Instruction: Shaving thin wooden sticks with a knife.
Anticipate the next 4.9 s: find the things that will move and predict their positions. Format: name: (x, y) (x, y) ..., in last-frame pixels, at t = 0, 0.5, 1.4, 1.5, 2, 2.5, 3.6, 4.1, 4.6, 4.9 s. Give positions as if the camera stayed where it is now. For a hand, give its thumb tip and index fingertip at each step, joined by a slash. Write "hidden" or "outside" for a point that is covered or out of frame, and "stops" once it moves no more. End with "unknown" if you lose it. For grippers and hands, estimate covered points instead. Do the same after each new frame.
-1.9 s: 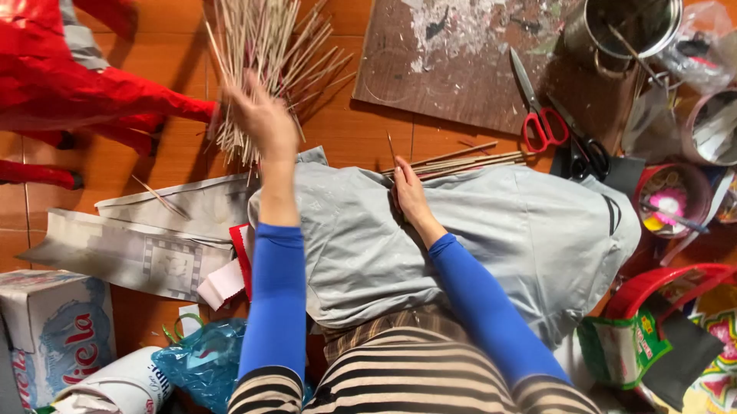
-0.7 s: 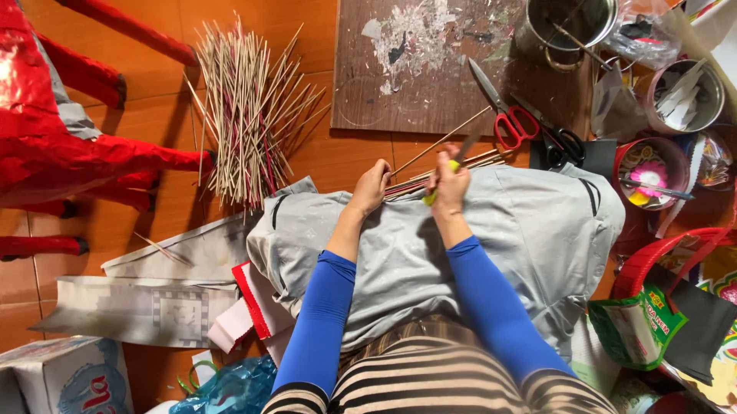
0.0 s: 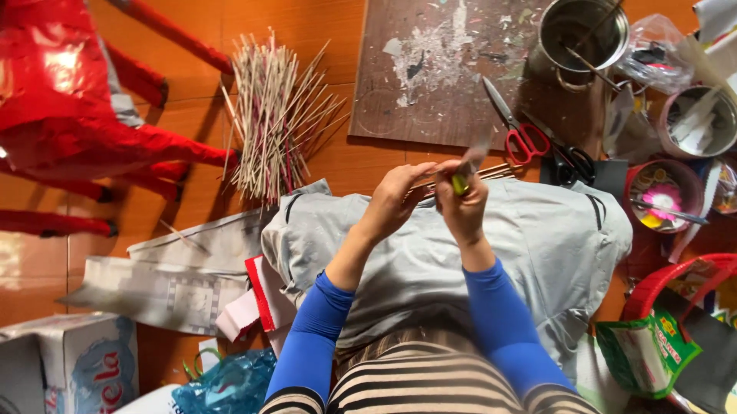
knife with yellow-green handle: (468, 169) (391, 207) (384, 210) (385, 209) (388, 204) (372, 190) (385, 220) (382, 206) (435, 181) (466, 175)
thin wooden stick: (438, 181) (386, 192) (379, 191) (379, 192) (386, 196) (382, 185) (385, 167) (276, 131) (260, 139) (252, 142)
left hand: (426, 187)/(431, 164) (377, 191)/(378, 179) (371, 192)/(372, 180) (372, 192)/(374, 181) (376, 195)/(376, 185) (369, 181)/(379, 181) (370, 185)/(368, 176) (272, 140)/(269, 130) (273, 133)/(260, 117) (406, 184)/(407, 185)
right hand: (444, 175)/(444, 170) (402, 207)/(378, 182) (390, 213)/(373, 181) (391, 210)/(371, 185) (396, 201)/(384, 200) (375, 194)/(364, 168) (377, 198)/(369, 194) (381, 200)/(377, 190) (438, 178)/(430, 164) (479, 169)/(466, 156)

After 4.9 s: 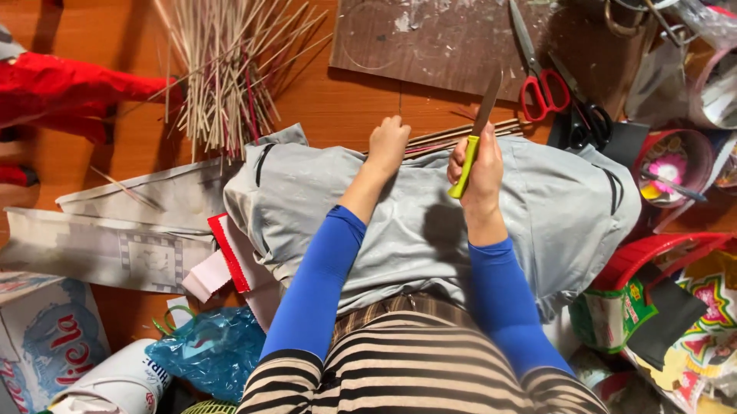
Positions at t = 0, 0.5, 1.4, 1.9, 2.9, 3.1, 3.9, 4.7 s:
knife with yellow-green handle: (476, 133) (475, 130) (414, 197) (402, 197) (408, 197) (410, 198) (422, 179) (396, 194)
thin wooden stick: hidden (430, 121) (399, 164) (390, 165) (390, 170) (397, 166) (410, 166) (383, 165)
left hand: (401, 132)/(401, 133) (385, 140)/(387, 137) (384, 160)/(389, 147) (381, 160)/(383, 148) (390, 172)/(399, 162) (390, 167)/(399, 156) (402, 166)/(417, 155) (382, 161)/(385, 150)
right hand: (493, 128)/(479, 109) (489, 126)/(483, 96) (432, 201)/(398, 171) (416, 203)/(384, 170) (406, 202)/(393, 186) (423, 201)/(415, 146) (419, 190)/(430, 156) (406, 193)/(380, 157)

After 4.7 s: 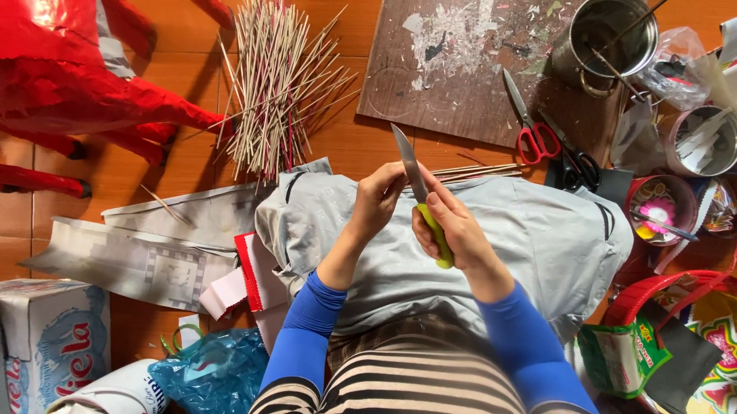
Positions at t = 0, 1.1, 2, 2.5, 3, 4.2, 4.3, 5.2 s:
knife with yellow-green handle: (421, 198) (419, 201) (420, 201) (417, 183) (406, 184) (395, 183) (394, 185) (389, 187)
thin wooden stick: (409, 179) (408, 184) (411, 185) (408, 179) (398, 171) (390, 168) (393, 163) (397, 158)
left hand: (407, 177)/(411, 166) (401, 180)/(407, 186) (405, 186)/(411, 193) (401, 177)/(409, 181) (390, 173)/(401, 178) (385, 169)/(392, 178) (384, 168)/(392, 175) (374, 164)/(389, 174)
right hand: (431, 194)/(408, 168) (429, 197)/(403, 191) (431, 201)/(414, 193) (423, 182)/(406, 164) (413, 180)/(396, 166) (399, 178)/(380, 174) (398, 178)/(381, 171) (391, 179)/(380, 166)

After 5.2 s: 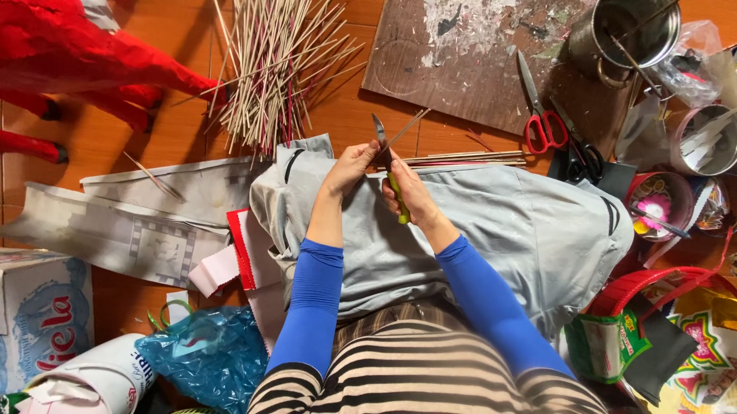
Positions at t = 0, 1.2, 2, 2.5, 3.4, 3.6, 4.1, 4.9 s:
knife with yellow-green handle: (389, 169) (396, 173) (397, 173) (399, 168) (400, 171) (400, 176) (396, 192) (486, 183)
thin wooden stick: (397, 137) (433, 131) (446, 121) (452, 102) (458, 101) (407, 114) hidden hidden
left hand: (373, 142)/(388, 154) (383, 155)/(390, 156) (383, 158)/(389, 161) (383, 155)/(389, 162) (389, 156)/(393, 152) (393, 151)/(391, 133) (363, 107)/(363, 102) (418, 164)/(417, 161)
right hand: (392, 161)/(380, 145) (402, 164)/(389, 163) (403, 167)/(386, 151) (406, 164)/(386, 157) (406, 164)/(390, 151) (401, 168)/(392, 154) (400, 185)/(389, 191) (498, 175)/(479, 169)

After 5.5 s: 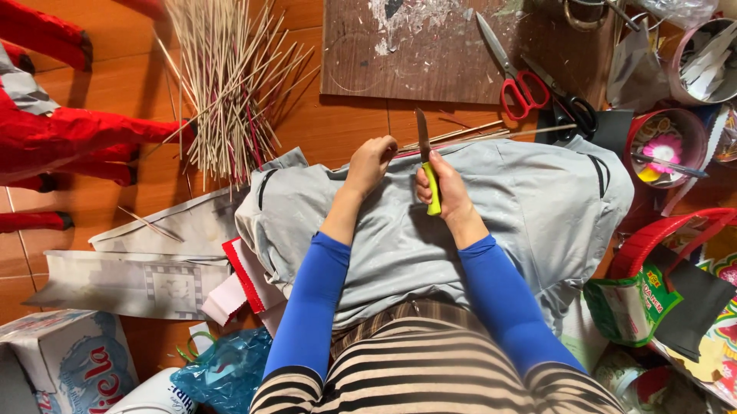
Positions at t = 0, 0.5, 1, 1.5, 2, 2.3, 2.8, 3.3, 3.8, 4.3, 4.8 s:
knife with yellow-green handle: (426, 161) (388, 174) (355, 204) (355, 197) (351, 192) (352, 190) (355, 185) (345, 179) (344, 176) (342, 168) (359, 155)
thin wooden stick: (484, 139) (359, 146) (339, 179) (337, 175) (334, 166) (335, 154) (344, 166) (344, 157) (340, 157) (345, 143) (338, 132)
left hand: (395, 152)/(394, 148) (320, 145)/(322, 136) (336, 178)/(332, 172) (335, 177)/(332, 167) (331, 168)/(328, 165) (336, 167)/(332, 159) (342, 167)/(342, 159) (336, 160)/(346, 159) (334, 158)/(350, 153) (339, 150)/(353, 149) (340, 150)/(332, 141)
right hand: (431, 150)/(422, 173) (402, 160)/(365, 154) (365, 206)/(340, 172) (362, 203)/(344, 170) (356, 199)/(342, 159) (356, 199)/(341, 162) (364, 190)/(348, 173) (354, 178)/(337, 159) (349, 177)/(337, 143) (343, 167)/(328, 147) (357, 151)/(348, 146)

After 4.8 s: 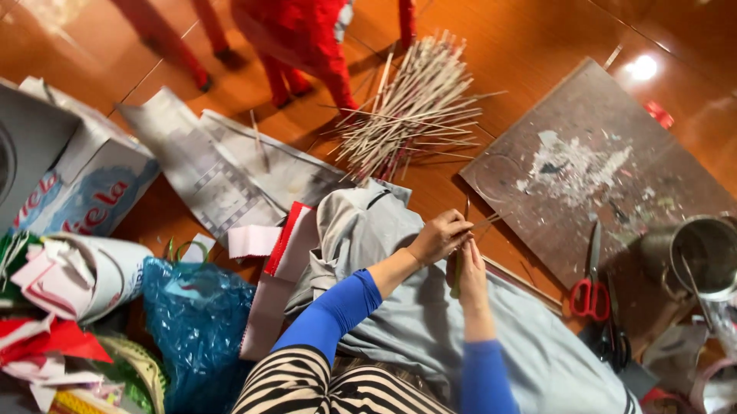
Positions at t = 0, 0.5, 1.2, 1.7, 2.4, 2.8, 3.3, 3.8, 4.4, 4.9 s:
knife with yellow-green handle: (462, 247) (464, 248) (458, 248) (454, 247) (526, 298) (527, 301) (505, 294) (498, 281) (484, 276) (486, 280)
thin wooden stick: hidden hidden hidden hidden hidden hidden (515, 276) (497, 255) (484, 251) (485, 257)
left hand: (470, 235)/(472, 226) (474, 239)/(473, 236) (473, 225)/(469, 231) (426, 138)/(420, 137) (457, 228)/(456, 226) (441, 244)/(440, 244) (460, 241)/(460, 240) (467, 231)/(470, 224) (476, 241)/(481, 236) (480, 252)/(486, 248)
right hand: (465, 244)/(458, 234) (466, 243)/(456, 241) (455, 238)/(444, 248) (459, 239)/(451, 242) (537, 299)/(531, 282) (542, 300)/(535, 284) (517, 292)/(505, 295) (515, 284)/(493, 281) (501, 284)/(487, 249) (498, 288)/(488, 252)

